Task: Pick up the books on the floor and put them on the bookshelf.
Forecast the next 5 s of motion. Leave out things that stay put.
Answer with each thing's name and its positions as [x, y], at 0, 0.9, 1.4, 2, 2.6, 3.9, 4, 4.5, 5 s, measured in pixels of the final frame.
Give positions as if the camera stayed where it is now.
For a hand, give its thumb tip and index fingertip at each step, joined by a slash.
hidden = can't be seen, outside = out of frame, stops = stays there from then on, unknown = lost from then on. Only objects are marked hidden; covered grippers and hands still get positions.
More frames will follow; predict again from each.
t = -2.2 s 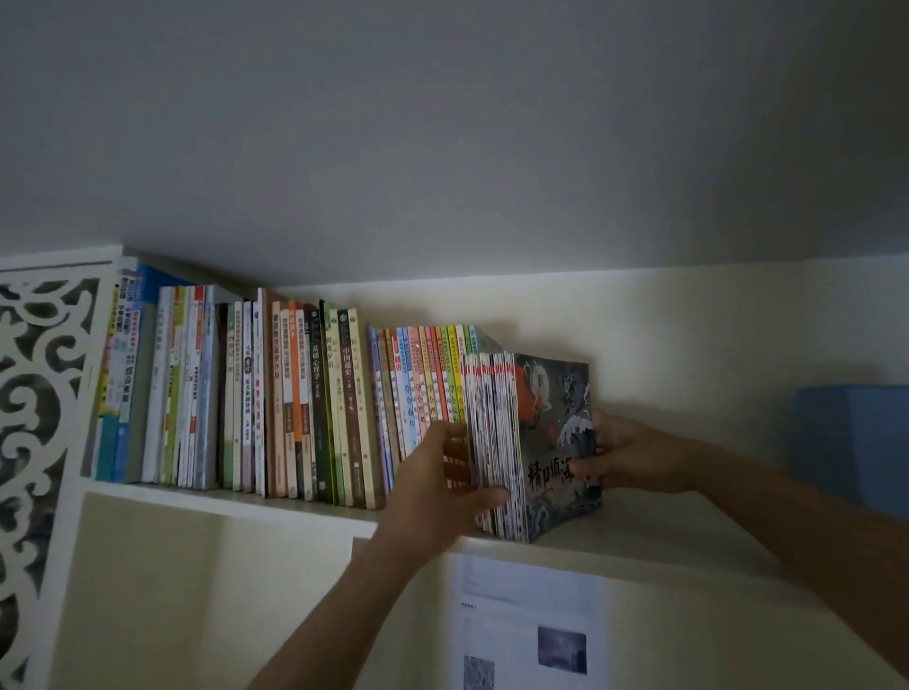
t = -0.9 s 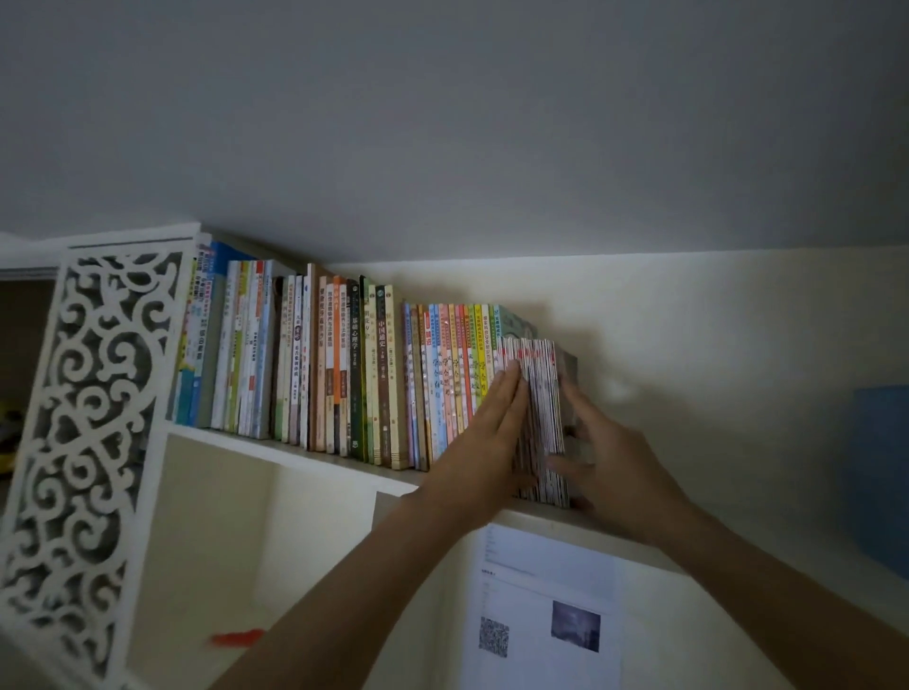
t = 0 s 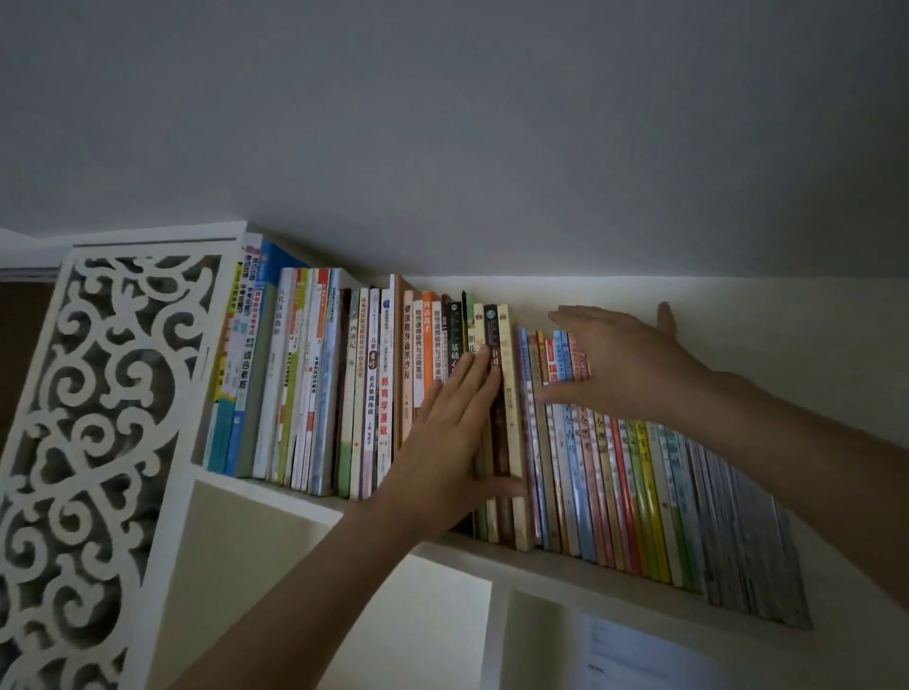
dark green insect book: [466, 330] [466, 330] [466, 330] [466, 330] [469, 410] [448, 406] [413, 404] [251, 400] [260, 388]
left hand: [535, 483]/[500, 358] [480, 337]/[466, 283] [472, 402]/[457, 353] [483, 401]/[460, 360] [458, 295]/[452, 289] [447, 393]/[443, 374] [392, 386]/[393, 359] [211, 383]/[207, 354] [230, 364]/[230, 338]
right hand: [531, 391]/[548, 300] [483, 390]/[477, 306] [475, 398]/[467, 285] [469, 404]/[467, 289] [471, 404]/[471, 285] [468, 404]/[470, 287] [466, 405]/[468, 290] [363, 327]/[390, 291] [372, 334]/[383, 277]

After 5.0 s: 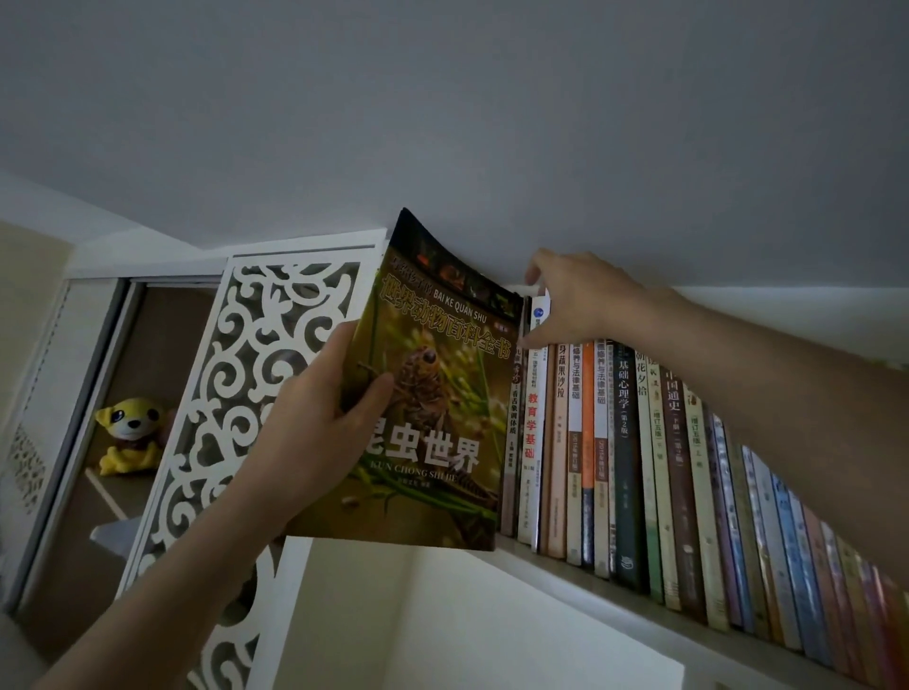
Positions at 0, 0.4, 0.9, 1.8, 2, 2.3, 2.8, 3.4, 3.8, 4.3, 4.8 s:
dark green insect book: [419, 396] [424, 399] [423, 396] [520, 416] [520, 414] [528, 412] stops
cream and green book: [648, 462] [648, 462] [648, 462] [648, 462] [648, 462] [648, 462] [648, 462] [648, 462] [648, 462] [658, 450] [644, 443]
left hand: [390, 368]/[391, 341] [388, 373]/[388, 344] [403, 353]/[410, 327] [520, 397]/[526, 364] [519, 430]/[512, 356] [527, 443]/[529, 366] [532, 427]/[524, 354] [657, 341]/[621, 281] [662, 340]/[639, 296] [654, 361]/[642, 333] [646, 449]/[619, 410]
right hand: [515, 345]/[526, 284] [513, 346]/[530, 298] [524, 355]/[550, 324] [541, 362]/[553, 315] [550, 353]/[548, 311] [549, 356]/[555, 284] [604, 370]/[601, 275] [666, 389]/[649, 313] [657, 395]/[645, 313] [666, 416]/[645, 317] [665, 419]/[649, 324]

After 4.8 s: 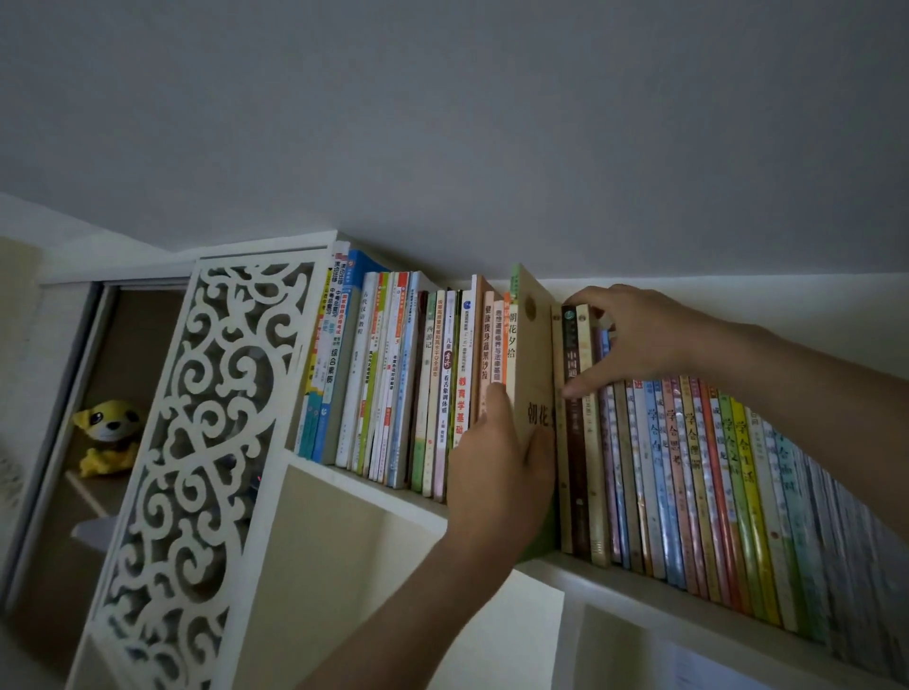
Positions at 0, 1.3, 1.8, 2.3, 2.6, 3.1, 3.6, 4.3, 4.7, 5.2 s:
cream and green book: [533, 413] [392, 412] [403, 379] [442, 379] [483, 392] [489, 404] [495, 458] stops
beige book with dark brown spine: [528, 428] [528, 428] [528, 428] [528, 428] [528, 428] [528, 428] [528, 428] [528, 428] [523, 410] [503, 401]
left hand: [540, 419]/[519, 386] [367, 397]/[355, 366] [386, 352]/[375, 322] [434, 342]/[428, 309] [493, 386]/[480, 386] [499, 429]/[464, 357] [520, 378]/[497, 326] [534, 317]/[533, 280] [543, 343]/[508, 308] [515, 387]/[495, 366]
right hand: [561, 393]/[557, 312] [491, 340]/[499, 299] [498, 338]/[506, 300] [502, 335]/[507, 296] [504, 348]/[501, 299] [512, 353]/[506, 309] [513, 354]/[513, 310] [530, 367]/[534, 266] [534, 363]/[533, 279] [534, 376]/[529, 278]

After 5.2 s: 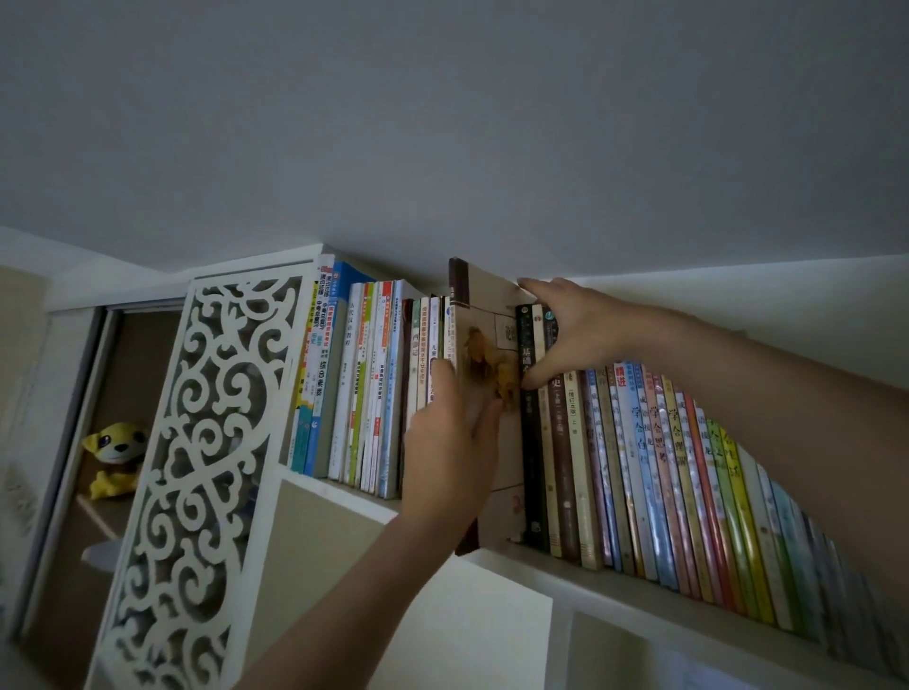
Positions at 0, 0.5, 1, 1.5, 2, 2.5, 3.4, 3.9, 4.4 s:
beige book with dark brown spine: [486, 405] [385, 421] [399, 401] [475, 387] [475, 410] [483, 426] hidden hidden hidden
orange and black book: [492, 418] [492, 418] [492, 418] [492, 418] [492, 418] [492, 418] [484, 386] [399, 377] [370, 398]
left hand: [496, 391]/[474, 371] [346, 388]/[327, 367] [365, 368]/[348, 352] [474, 351]/[466, 348] [473, 422]/[469, 364] [506, 322]/[488, 278] [463, 314]/[462, 323] [398, 348]/[329, 259] [370, 371]/[330, 282]
right hand: [517, 379]/[510, 280] [476, 353]/[486, 302] [494, 338]/[499, 303] [491, 344]/[501, 306] [505, 355]/[506, 324] [512, 359]/[518, 317] [507, 359]/[512, 318] [489, 335]/[519, 311] [460, 346]/[480, 314]

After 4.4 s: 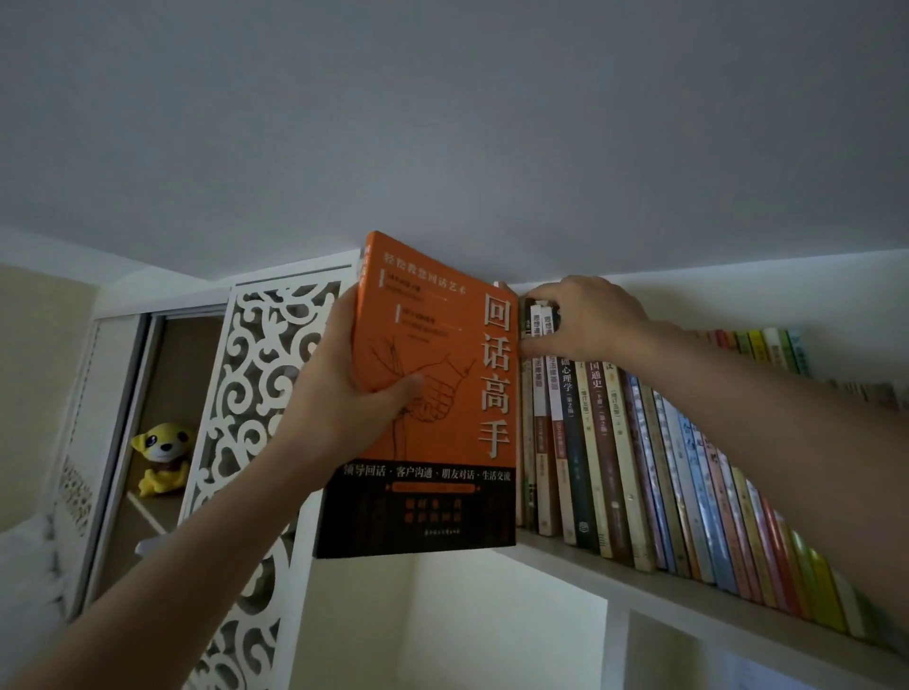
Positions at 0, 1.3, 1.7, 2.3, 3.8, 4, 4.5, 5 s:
orange and black book: [426, 401] [515, 406] [526, 414] stops
left hand: [423, 374]/[383, 289] [520, 347]/[503, 315] [528, 387]/[499, 315] [542, 418]/[512, 331] [646, 474]/[610, 346] [520, 369]/[500, 329] [494, 371]/[484, 359] [512, 380]/[497, 371]
right hand: [505, 347]/[522, 315] [528, 351]/[530, 300] [527, 337]/[528, 297] [527, 332]/[528, 311] [638, 420]/[640, 310] [569, 348]/[567, 279] [497, 338]/[504, 297] [498, 332]/[506, 293]

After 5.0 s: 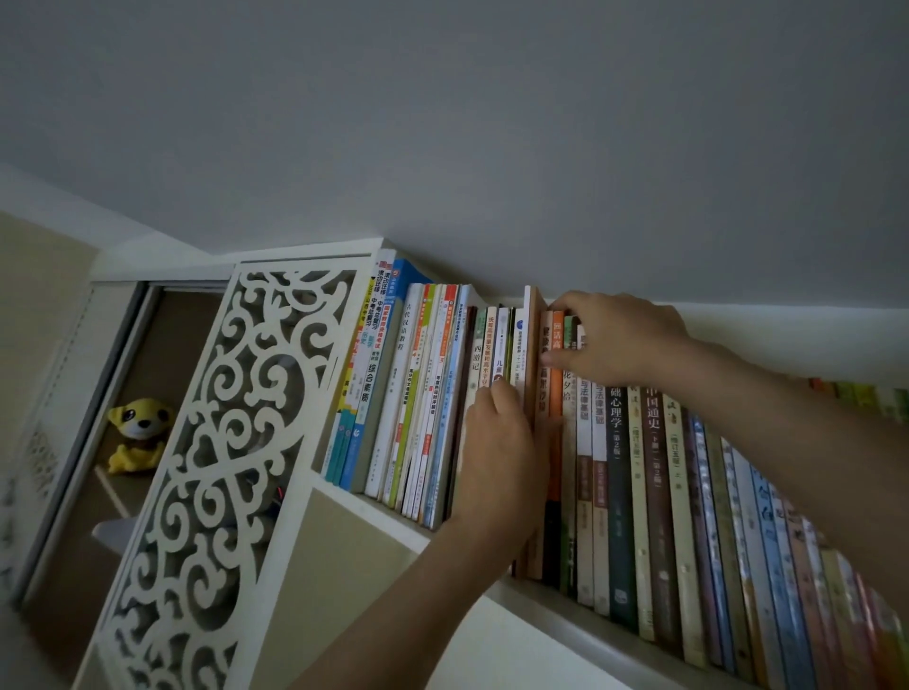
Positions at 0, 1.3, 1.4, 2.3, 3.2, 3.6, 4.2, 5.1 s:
tall brown book with house picture: [530, 398] [367, 391] [384, 385] [339, 382] [379, 382] [436, 382] [454, 410] [455, 422]
left hand: [545, 406]/[527, 393] [347, 372]/[331, 337] [360, 367]/[342, 337] [323, 366]/[305, 334] [372, 348]/[363, 317] [441, 347]/[435, 313] [455, 418]/[455, 366] [443, 465]/[441, 378]
right hand: [532, 348]/[544, 305] [478, 342]/[507, 311] [487, 342]/[504, 300] [458, 356]/[479, 320] [467, 334]/[497, 314] [480, 337]/[492, 314] [484, 365]/[493, 321] [448, 325]/[465, 309]

